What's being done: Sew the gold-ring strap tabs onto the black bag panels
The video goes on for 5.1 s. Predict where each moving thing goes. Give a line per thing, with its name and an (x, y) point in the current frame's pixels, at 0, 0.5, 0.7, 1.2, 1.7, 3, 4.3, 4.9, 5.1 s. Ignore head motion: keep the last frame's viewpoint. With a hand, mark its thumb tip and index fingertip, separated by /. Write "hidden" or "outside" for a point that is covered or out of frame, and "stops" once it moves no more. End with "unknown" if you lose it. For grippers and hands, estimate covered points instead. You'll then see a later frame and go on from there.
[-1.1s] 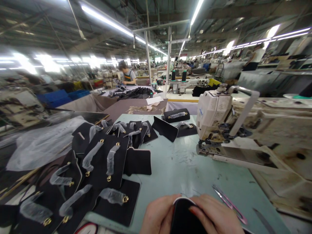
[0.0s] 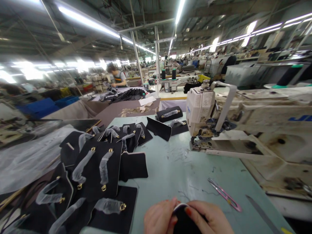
black bag panel with wrapped handle and gold rings: hidden (179, 216) (180, 215) (184, 218) (184, 221) (186, 219) (192, 216) (195, 215) (196, 212)

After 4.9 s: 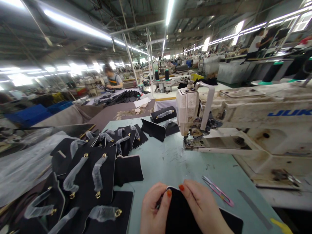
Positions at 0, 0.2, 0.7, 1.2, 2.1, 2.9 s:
black bag panel with wrapped handle and gold rings: (186, 215) (187, 213) (176, 185) (169, 167) (173, 138) (173, 135)
right hand: (179, 186)/(184, 200) (182, 182)/(184, 193) unknown

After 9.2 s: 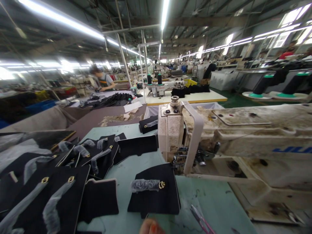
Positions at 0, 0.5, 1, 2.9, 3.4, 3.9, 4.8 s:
black bag panel with wrapped handle and gold rings: (155, 190) (155, 190) (155, 190) (155, 190) (155, 190) (158, 190) (141, 187)
black bag panel with wrapped handle and gold rings: (138, 146) (138, 146) (129, 141) (148, 149) hidden hidden hidden
pink thread snips: (203, 220) (203, 220) (185, 185) hidden hidden (207, 196) (207, 196)

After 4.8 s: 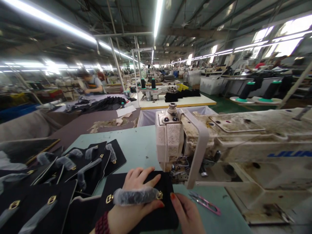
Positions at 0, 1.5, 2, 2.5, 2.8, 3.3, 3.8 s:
black bag panel with wrapped handle and gold rings: (136, 200) (138, 187) (137, 186) (137, 188) (138, 184) (142, 181) (147, 186)
left hand: (162, 203)/(161, 177) (160, 191)/(158, 174) (162, 191)/(161, 173) (162, 190)/(161, 174) (161, 183)/(159, 172) (154, 185)/(155, 181) (165, 187)/(164, 201)
right hand: (172, 195)/(167, 208) (172, 191)/(169, 208) (171, 193)/(167, 210) (171, 193)/(168, 208) (170, 186)/(169, 200) (169, 181)/(169, 198) (169, 181)/(171, 197)

